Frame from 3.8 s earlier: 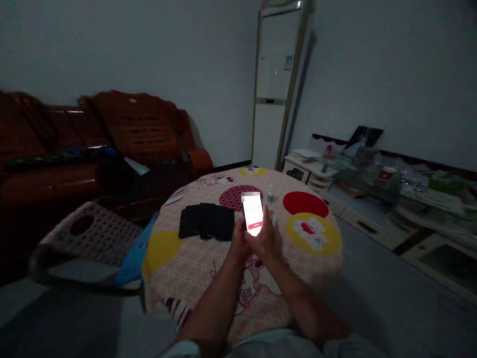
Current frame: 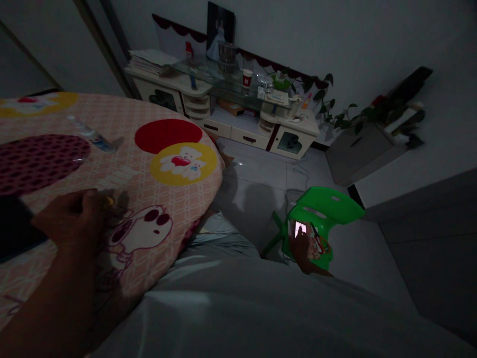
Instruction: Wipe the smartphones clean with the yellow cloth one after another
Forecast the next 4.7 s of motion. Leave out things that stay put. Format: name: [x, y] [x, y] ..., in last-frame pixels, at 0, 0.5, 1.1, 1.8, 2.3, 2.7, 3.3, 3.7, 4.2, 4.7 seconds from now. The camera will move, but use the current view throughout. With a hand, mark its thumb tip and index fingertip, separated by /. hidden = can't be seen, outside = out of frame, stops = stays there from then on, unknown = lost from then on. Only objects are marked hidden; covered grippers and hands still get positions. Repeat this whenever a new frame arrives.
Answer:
blue smartphone with white sticker: [18, 225] [18, 225] [18, 225] [18, 225] [18, 225] [34, 225] [79, 210] [51, 201] [66, 200] [81, 198]
small yellow cloth: [107, 202] [107, 202] [107, 202] [107, 202] [96, 198] [114, 187] [119, 185] [114, 175] [96, 172] [82, 191]

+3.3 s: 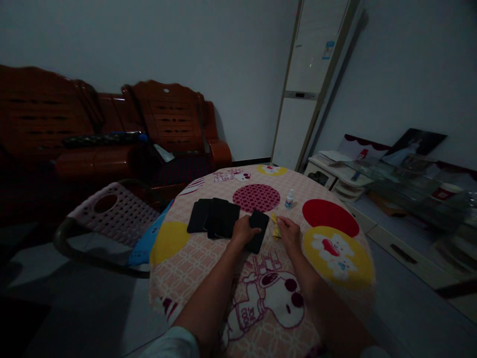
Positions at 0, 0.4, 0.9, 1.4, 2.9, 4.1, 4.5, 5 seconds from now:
blue smartphone with white sticker: [256, 231] [255, 219] [260, 224] [266, 229] [265, 231] [264, 233] [264, 229] [264, 236]
small yellow cloth: [277, 227] [279, 219] [278, 215] [265, 222] [281, 219] [277, 221] [263, 230] [272, 219]
left hand: [260, 230]/[253, 220] [253, 216]/[255, 214] [251, 211]/[267, 214] [258, 212]/[273, 217] [258, 213]/[276, 221] [259, 214]/[276, 221] [257, 212]/[272, 219] [261, 215]/[275, 225]
right hand: [279, 220]/[276, 218] [280, 223]/[280, 212] [279, 223]/[278, 213] [268, 227]/[264, 219] [282, 220]/[279, 216] [279, 223]/[275, 217] [265, 233]/[261, 227] [274, 224]/[270, 217]

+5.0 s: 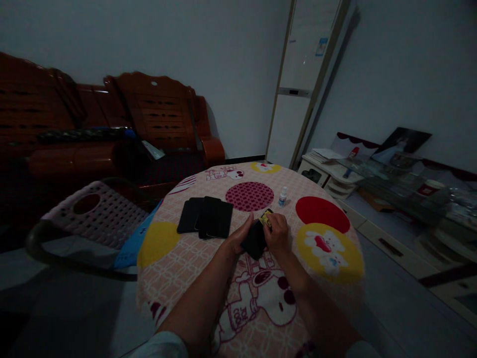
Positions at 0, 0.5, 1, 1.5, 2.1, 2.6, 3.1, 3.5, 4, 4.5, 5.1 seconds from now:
blue smartphone with white sticker: [257, 235] [254, 223] [247, 219] [251, 223] [256, 230] [254, 222] [254, 223] [256, 225] [258, 230] stops
small yellow cloth: [265, 218] [244, 236] [253, 234] [257, 229] [263, 221] [277, 216] [264, 222] [269, 220] [261, 223] [273, 218] [275, 217]
left hand: [254, 214]/[268, 223] [242, 207]/[259, 215] [236, 205]/[252, 211] [241, 208]/[256, 213] [252, 213]/[264, 221] [254, 216]/[258, 216] [256, 217]/[259, 215] [259, 218]/[263, 219] [257, 217]/[266, 225] [262, 221]/[272, 232] [259, 220]/[273, 232]
right hand: [267, 223]/[263, 216] [245, 240]/[241, 235] [254, 238]/[249, 234] [258, 234]/[253, 228] [266, 224]/[262, 217] [279, 219]/[278, 214] [268, 227]/[265, 220] [271, 224]/[269, 217] [265, 227]/[261, 219] [275, 222]/[272, 214] [277, 221]/[274, 214]

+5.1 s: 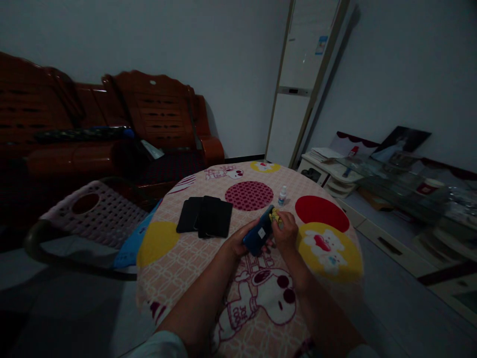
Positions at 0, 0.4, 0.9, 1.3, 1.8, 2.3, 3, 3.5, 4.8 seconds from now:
blue smartphone with white sticker: [259, 232] [258, 231] [257, 228] [254, 225] [258, 231] [257, 227] [257, 226] [253, 221] [247, 216]
small yellow cloth: [274, 216] [273, 217] [275, 217] [267, 223] [267, 222] [265, 224] [257, 228] [258, 228] [251, 237]
left hand: [259, 219]/[273, 231] [258, 218]/[271, 227] [253, 216]/[269, 222] [250, 214]/[263, 217] [257, 218]/[267, 224] [253, 216]/[262, 220] [257, 217]/[263, 222] [249, 212]/[262, 216] [239, 208]/[255, 209]
right hand: [277, 220]/[274, 214] [275, 221]/[272, 213] [278, 220]/[275, 213] [270, 225]/[266, 218] [269, 223]/[265, 216] [267, 226]/[263, 220] [259, 230]/[254, 222] [260, 232]/[255, 226] [252, 240]/[246, 237]

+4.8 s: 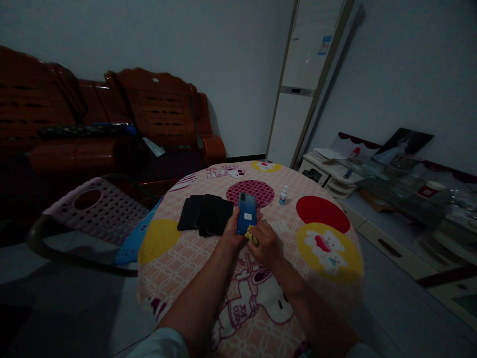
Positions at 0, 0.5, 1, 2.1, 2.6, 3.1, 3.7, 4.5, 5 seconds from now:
blue smartphone with white sticker: [247, 215] [247, 216] [249, 217] [257, 229] [257, 231] [257, 232] [259, 236] [258, 232] [255, 228]
small yellow cloth: [252, 236] [259, 230] [259, 231] [275, 217] [272, 219] [273, 220] [273, 219] [278, 216] [268, 219]
left hand: [240, 207]/[255, 208] [240, 207]/[257, 208] [242, 208]/[259, 210] [253, 216]/[266, 225] [256, 218]/[266, 225] [258, 220]/[266, 227] [261, 222]/[269, 231] [258, 219]/[271, 228] [253, 216]/[266, 223]
right hand: [252, 239]/[247, 236] [260, 232]/[254, 226] [260, 233]/[254, 227] [277, 220]/[274, 214] [273, 223]/[269, 216] [273, 223]/[270, 217] [274, 222]/[270, 214] [279, 220]/[275, 211] [277, 222]/[267, 212]

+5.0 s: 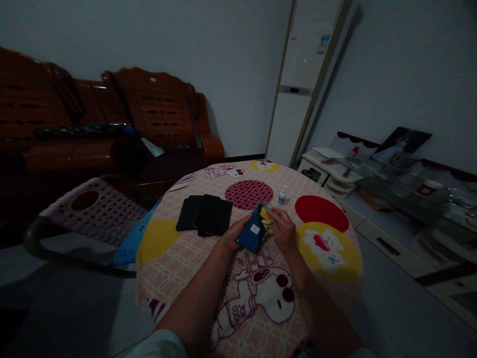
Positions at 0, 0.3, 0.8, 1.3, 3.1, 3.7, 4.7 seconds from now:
small yellow cloth: [267, 219] [266, 219] [274, 221] [277, 214] [272, 228] [268, 219] [270, 218]
right hand: [276, 221]/[266, 212] [273, 219]/[269, 210] [282, 217]/[280, 213] [283, 216]/[284, 211] [273, 218]/[269, 219] stops

